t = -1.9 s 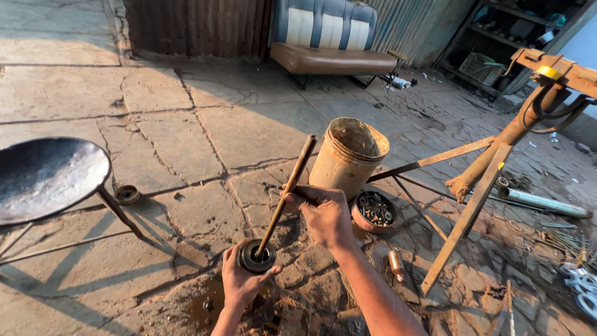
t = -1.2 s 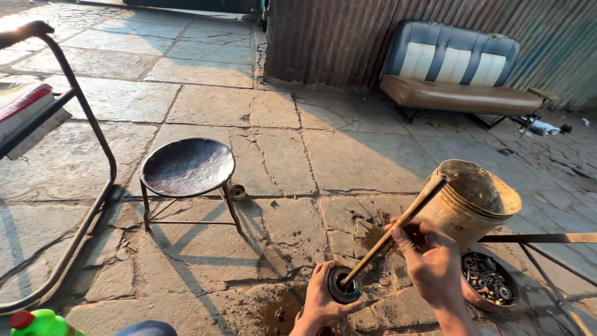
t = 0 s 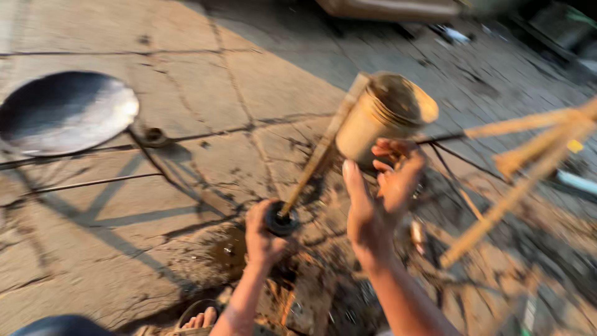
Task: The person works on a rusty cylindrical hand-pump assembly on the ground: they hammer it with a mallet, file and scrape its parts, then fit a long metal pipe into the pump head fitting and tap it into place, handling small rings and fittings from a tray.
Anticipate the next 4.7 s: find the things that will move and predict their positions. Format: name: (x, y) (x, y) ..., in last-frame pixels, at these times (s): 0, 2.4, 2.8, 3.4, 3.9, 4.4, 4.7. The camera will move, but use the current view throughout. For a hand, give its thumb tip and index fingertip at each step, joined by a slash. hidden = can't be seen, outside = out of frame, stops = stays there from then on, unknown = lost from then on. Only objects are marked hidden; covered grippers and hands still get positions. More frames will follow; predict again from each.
rusty pump cylinder with long shaft: (286, 209) (285, 239) (282, 230) (261, 234) stops
dark round pump cap fitting: (281, 218) hidden (276, 237) (260, 242) (263, 242) (261, 240) (256, 241)
flat metal file: hidden (435, 209) (301, 245) (281, 248) (341, 270) (280, 260) (269, 258)
left hand: (299, 225)/(276, 199) (281, 304)/(288, 285) (327, 183)/(317, 179) (283, 170)/(267, 197) (285, 173)/(267, 198) (282, 174)/(266, 198) (281, 173)/(265, 189)
right hand: (356, 174)/(383, 154) (423, 246)/(418, 261) (297, 248)/(292, 260) (282, 263)/(269, 278) (297, 277)/(286, 277) (286, 259)/(269, 276) (296, 259)/(281, 270)

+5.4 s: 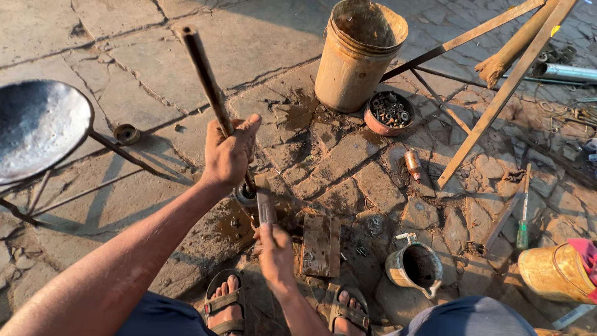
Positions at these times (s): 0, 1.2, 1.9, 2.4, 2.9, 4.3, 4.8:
rusty pump cylinder with long shaft: (249, 186) (246, 171) (255, 186) (253, 185) stops
dark round pump cap fitting: (246, 194) (250, 182) (257, 196) (255, 193) stops
flat metal file: (266, 207) (287, 182) (289, 183) (293, 196) (269, 215) (267, 222) (235, 224)
left hand: (253, 119)/(242, 148) (249, 191)/(242, 181) (253, 191)/(255, 182) (236, 184)/(243, 170) (237, 179)/(237, 170) (246, 188)/(247, 180) (257, 185)/(251, 180)
right hand: (280, 211)/(266, 225) (275, 198)/(278, 208) (280, 200)/(280, 211) (286, 216)/(278, 227) (266, 237)/(259, 248) (261, 242)/(251, 254) (239, 247)/(228, 257)

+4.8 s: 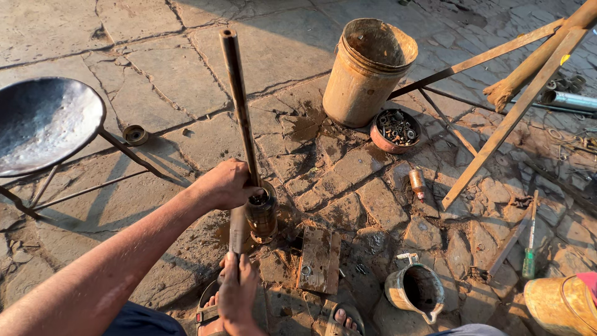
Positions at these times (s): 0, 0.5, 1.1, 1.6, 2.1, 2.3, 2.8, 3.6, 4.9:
flat metal file: (237, 231) (264, 243) (277, 216) (283, 212) (312, 213) (305, 207) (300, 203) (303, 204) (297, 203)
left hand: (261, 194)/(256, 189) (261, 193)/(258, 189) (255, 204)/(253, 192) (257, 201)/(262, 190) (256, 197)/(254, 177) (268, 184)/(268, 174) (260, 173)/(260, 177) (254, 171)/(256, 176) (261, 175)/(259, 176)
right hand: (239, 256)/(227, 265) (247, 255)/(237, 262) (271, 234)/(261, 242) (278, 228)/(270, 241) (319, 218)/(316, 219) (325, 209)/(317, 209) (313, 207)/(309, 204) (308, 206)/(308, 206) (312, 204)/(314, 202)

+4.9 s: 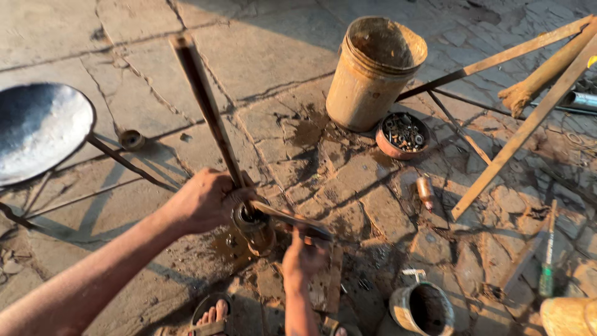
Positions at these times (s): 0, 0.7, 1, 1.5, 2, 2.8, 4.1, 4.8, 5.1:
dark round pump cap fitting: (252, 217) (249, 206) (253, 203) (251, 205) (255, 204) (258, 204) (257, 210) (260, 206) (259, 213)
flat metal file: (291, 220) (300, 224) (286, 215) (307, 213) (313, 218) (286, 225) (297, 226) (282, 227) (310, 238)
left hand: (249, 193)/(248, 194) (253, 166)/(248, 175) (259, 163)/(252, 172) (258, 166)/(251, 175) (260, 169)/(252, 178) (261, 170)/(248, 180) (268, 172)/(258, 176) (272, 174)/(261, 176) (264, 206)/(262, 186)
right hand: (307, 222)/(311, 220) (316, 226)/(311, 222) (304, 219)/(300, 213) (334, 218)/(320, 218) (328, 223)/(310, 219) (314, 228)/(306, 219) (320, 230)/(311, 224) (311, 231)/(305, 226) (342, 233)/(327, 229)

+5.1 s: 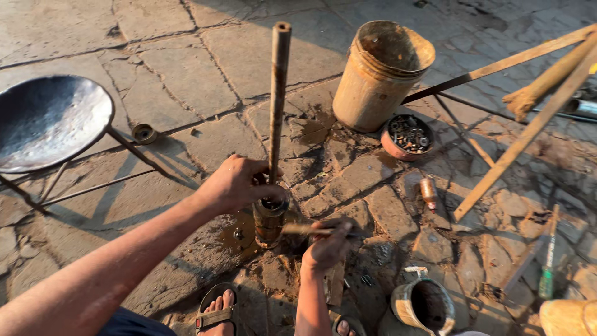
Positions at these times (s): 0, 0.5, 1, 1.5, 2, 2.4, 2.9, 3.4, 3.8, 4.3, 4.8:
rusty pump cylinder with long shaft: (271, 194) (267, 190) (266, 189) (267, 196) (267, 196) (267, 196) (267, 196) (268, 200) (260, 201) stops
dark round pump cap fitting: (271, 203) (268, 200) (267, 198) (268, 147) (230, 217) (211, 250) (219, 239) stops
flat metal file: (317, 230) (289, 232) (295, 236) (300, 241) (301, 246) (303, 230) (306, 208) (276, 219) (348, 245) (270, 223) (285, 216)
left hand: (275, 197)/(273, 178) (262, 194)/(259, 186) (264, 224)/(257, 177) (279, 174)/(276, 130) unknown
right hand: (347, 225)/(333, 222) (271, 219)/(286, 201) (279, 221)/(295, 200) (289, 218)/(303, 199) (303, 217)/(303, 210) (326, 231)/(324, 232) (308, 221)/(303, 221) (268, 230)/(260, 230) (329, 229)/(315, 225) (293, 212)/(281, 223) (278, 210)/(270, 222)

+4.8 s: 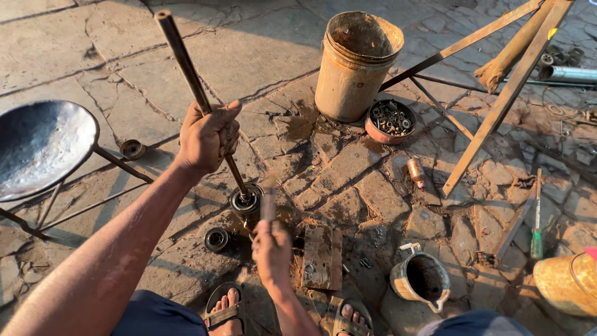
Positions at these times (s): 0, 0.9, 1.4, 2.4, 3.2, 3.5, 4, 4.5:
rusty pump cylinder with long shaft: (243, 191) (245, 195) (248, 198) (248, 198) (248, 198) (248, 198) (259, 193) (257, 202)
flat metal file: (269, 205) (291, 225) (301, 202) (286, 196) (297, 197) (291, 201) (297, 197) (290, 199)
small dark metal ring: hidden hidden hidden (217, 159) (171, 122) (195, 239) hidden hidden
left hand: (237, 106)/(223, 131) (239, 110)/(224, 135) (242, 186)/(239, 163) (237, 176)/(239, 168) (186, 127)/(185, 126) (214, 236)/(211, 227) (253, 217)/(254, 196) (259, 211)/(249, 208)
right hand: (261, 201)/(255, 213) (278, 201)/(264, 212) (287, 194)/(283, 206) (271, 204)/(272, 216) (278, 206)/(281, 218) (277, 212)/(277, 219) (279, 206)/(282, 214) (267, 208)/(270, 207)

